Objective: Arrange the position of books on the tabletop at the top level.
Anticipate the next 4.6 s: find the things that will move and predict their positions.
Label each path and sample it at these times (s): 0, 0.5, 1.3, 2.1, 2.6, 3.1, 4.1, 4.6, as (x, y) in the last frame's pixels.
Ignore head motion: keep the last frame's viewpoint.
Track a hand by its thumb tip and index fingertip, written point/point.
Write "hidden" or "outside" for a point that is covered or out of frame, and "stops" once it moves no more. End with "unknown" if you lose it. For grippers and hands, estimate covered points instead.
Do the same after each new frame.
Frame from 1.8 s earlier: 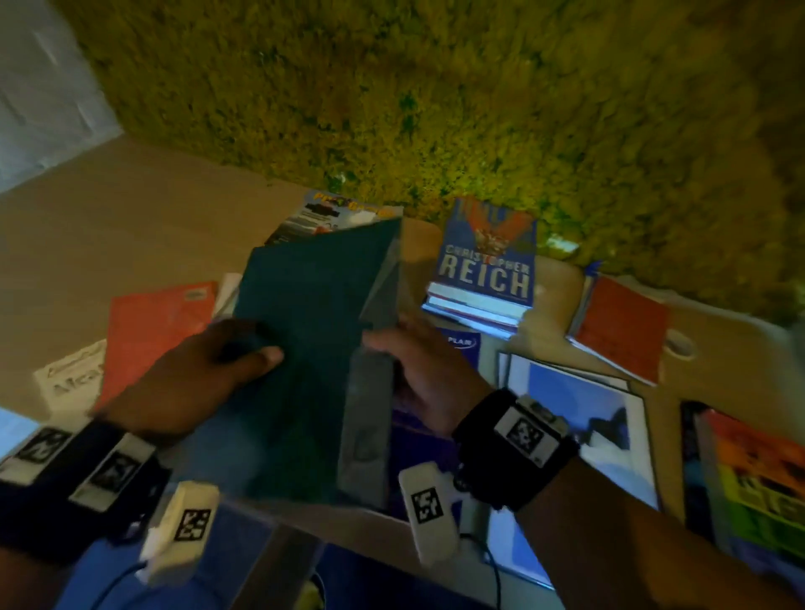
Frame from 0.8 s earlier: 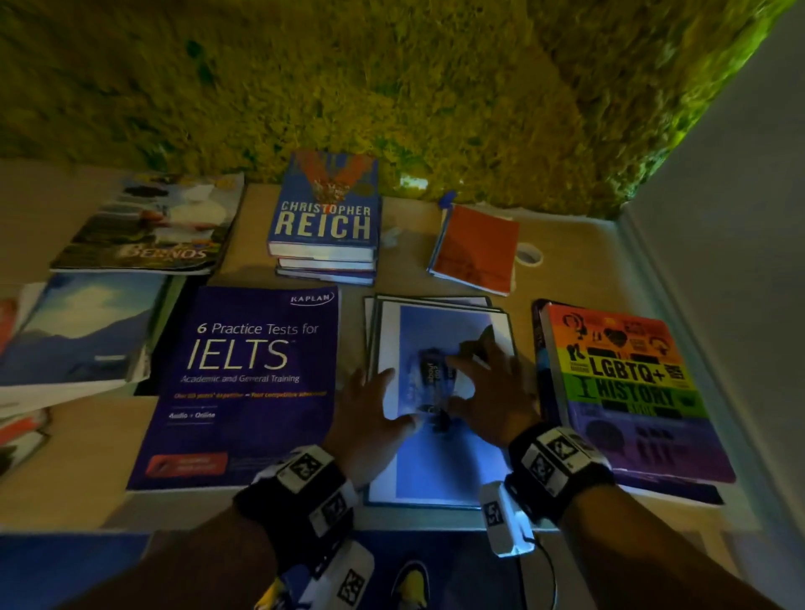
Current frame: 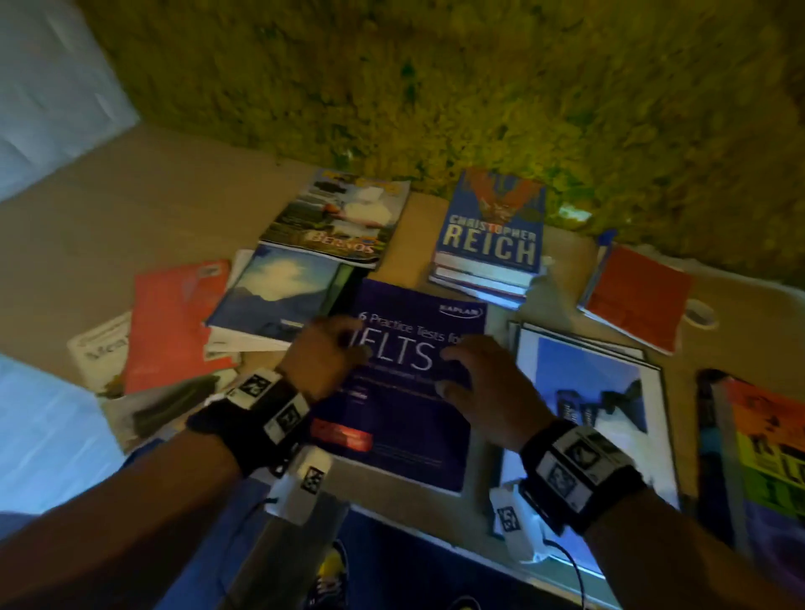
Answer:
notebook with mountain cover: (277, 296) (276, 294) (328, 297) (452, 336) (562, 313) (634, 287) (640, 293) (640, 293)
blue spiral notebook: (239, 340) (239, 340) (316, 349) (328, 316) (328, 316) (328, 316) (328, 316) (338, 341)
left hand: (381, 351)/(364, 330) (281, 353)/(282, 314) (287, 357)/(260, 369) (397, 351)/(417, 330) (526, 333)/(537, 286) (615, 291)/(603, 285) (417, 314)/(409, 301) (311, 344)/(305, 317)
right hand: (438, 384)/(443, 355) (331, 359)/(338, 347) (395, 288)/(363, 318) (501, 330)/(487, 316) (599, 332)/(597, 318) (678, 290)/(671, 296) (469, 299)/(461, 294) (367, 331)/(376, 326)

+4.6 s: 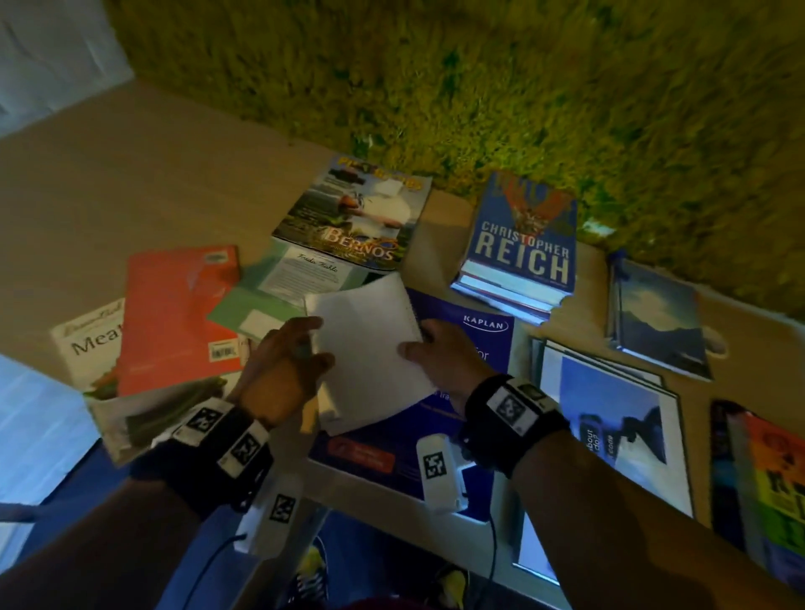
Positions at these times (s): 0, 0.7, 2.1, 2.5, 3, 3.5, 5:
blue spiral notebook: (367, 352) (439, 362) (504, 314) (584, 310) (662, 311) (656, 317) (659, 317)
left hand: (342, 355)/(332, 323) (423, 309)/(432, 298) (418, 321)/(419, 306) (564, 290)/(582, 293) (687, 302)/(681, 280) (652, 367)/(627, 312) (342, 361)/(316, 316)
right hand: (396, 342)/(402, 335) (455, 339)/(492, 296) (594, 301)/(566, 257) (626, 322)/(605, 282) (701, 346)/(689, 324) (686, 344)/(683, 347) (409, 366)/(414, 338)

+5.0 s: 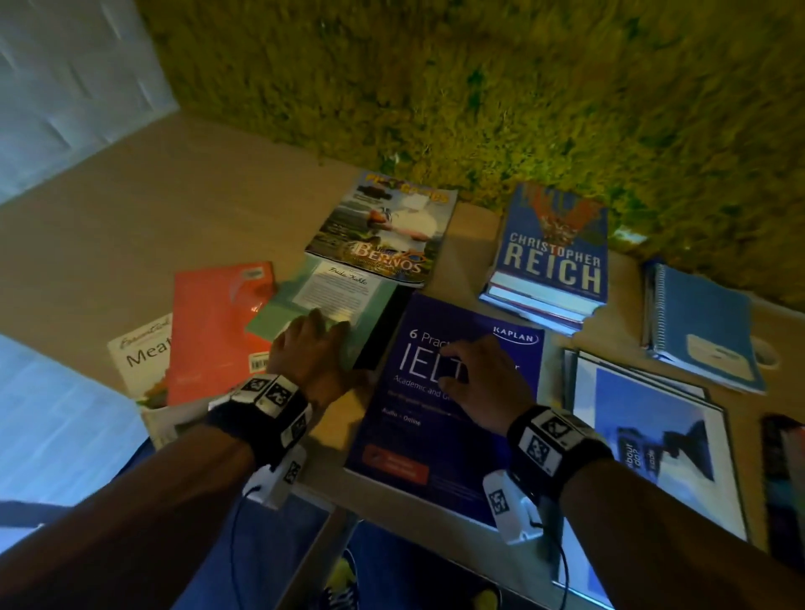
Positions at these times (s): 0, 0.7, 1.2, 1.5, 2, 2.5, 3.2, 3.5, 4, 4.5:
green Frida Kahlo book: (330, 308) (384, 273) (400, 206) (396, 215) (385, 218) (419, 205) stops
orange Constitution booklet: (220, 330) (220, 330) (220, 330) (220, 330) (220, 330) (226, 332) (328, 289) (376, 234) (572, 249) (467, 321)
left hand: (375, 372)/(348, 328) (336, 257)/(379, 252) (318, 228)/(329, 192) (348, 248)/(347, 222) (337, 260)/(329, 232) (209, 322)/(187, 314) (312, 301)/(298, 277) (374, 223)/(383, 220) (551, 243)/(548, 239) (432, 324)/(436, 317)
right hand: (440, 377)/(444, 350) (435, 335)/(433, 346) (427, 249)/(428, 235) (395, 249)/(421, 243) (419, 265)/(422, 253) (270, 328)/(275, 324) (336, 278)/(330, 277) (394, 236)/(378, 243) (608, 277)/(600, 261) (497, 322)/(491, 319)

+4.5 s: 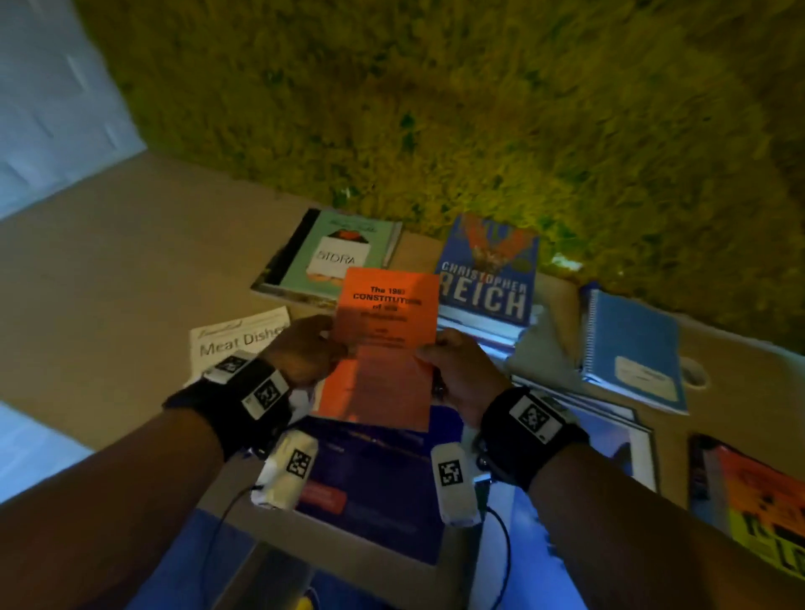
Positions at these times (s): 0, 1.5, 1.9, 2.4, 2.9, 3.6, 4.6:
green Frida Kahlo book: (333, 254) (333, 254) (333, 254) (333, 254) (333, 254) (346, 255) (283, 315)
orange Constitution booklet: (381, 348) (315, 241) (305, 245) (305, 245) (307, 234) (309, 222) (212, 287)
Meat Dishes cookbook: (239, 352) (239, 352) (243, 370) (240, 381) (293, 241) (300, 270) (212, 349)
Bernos magazine: (296, 296) (296, 296) (296, 296) (296, 296) (296, 315) (296, 334) (220, 420)
left hand: (354, 351)/(357, 345) (296, 292)/(292, 282) (235, 336)/(225, 317) (215, 344)/(223, 333) (263, 231)/(267, 214) (272, 282)/(256, 265) (145, 380)/(131, 353)
right hand: (415, 349)/(408, 346) (339, 286)/(357, 260) (303, 304)/(313, 287) (283, 357)/(283, 355) (326, 271)/(324, 270) (307, 290)/(333, 295) (195, 389)/(229, 409)

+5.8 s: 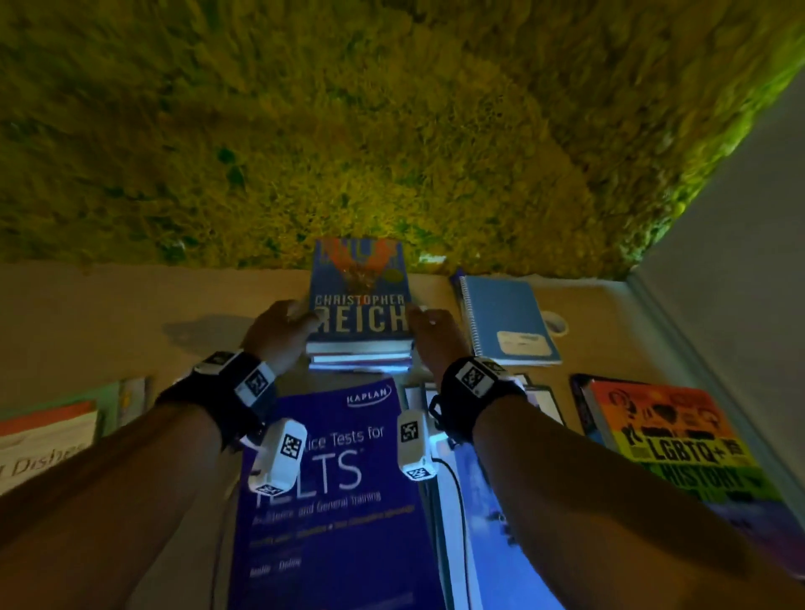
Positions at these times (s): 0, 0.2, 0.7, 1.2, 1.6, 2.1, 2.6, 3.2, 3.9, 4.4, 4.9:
book stack with Christopher Reich cover: (360, 299) (362, 301) (357, 285) (333, 386) (322, 478) (327, 481) (323, 471) stops
rainbow LGBTQ+ History book: (679, 459) (679, 459) (679, 459) (679, 459) (679, 459) (679, 459) (679, 459) (679, 459) (681, 469) (704, 451) (435, 396)
left hand: (324, 308)/(297, 301) (334, 296)/(329, 329) (331, 279)/(336, 291) (299, 454)/(282, 463) (294, 556)/(278, 575) (270, 528)/(274, 577) (284, 506)/(263, 551) (752, 504)/(691, 455) (693, 496)/(651, 454) (705, 491)/(695, 443) (420, 442)/(386, 394)
right hand: (399, 303)/(408, 330) (376, 297)/(394, 341) (379, 283)/(374, 297) (388, 416)/(385, 420) (384, 530)/(378, 527) (386, 527)/(388, 546) (370, 524)/(371, 541) (727, 454)/(708, 436) (731, 471)/(726, 491) (754, 454)/(746, 473) (481, 420)/(483, 431)

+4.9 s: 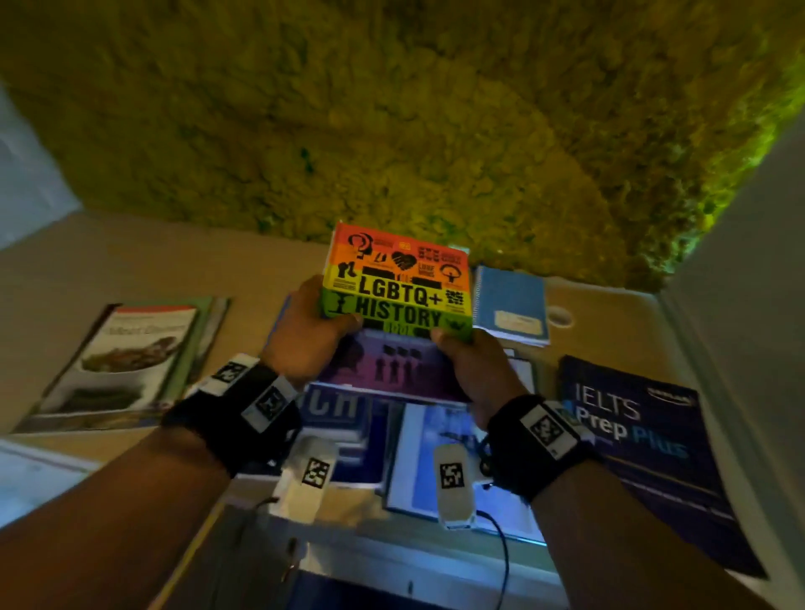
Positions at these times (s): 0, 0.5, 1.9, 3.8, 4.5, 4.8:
book stack with Christopher Reich cover: (333, 421) (333, 421) (284, 478) (291, 438) (274, 442) (155, 417)
rainbow LGBTQ+ History book: (396, 312) (311, 345) (285, 370) (302, 348) (263, 346) (142, 321)
left hand: (364, 319)/(352, 291) (281, 361)/(278, 327) (212, 352)/(242, 376) (236, 328)/(262, 336) (193, 335)/(235, 345) (54, 323)/(99, 318)
right hand: (428, 335)/(427, 343) (347, 355)/(349, 354) (356, 360)/(343, 393) (373, 347)/(351, 373) (326, 339)/(305, 343) (195, 319)/(194, 340)

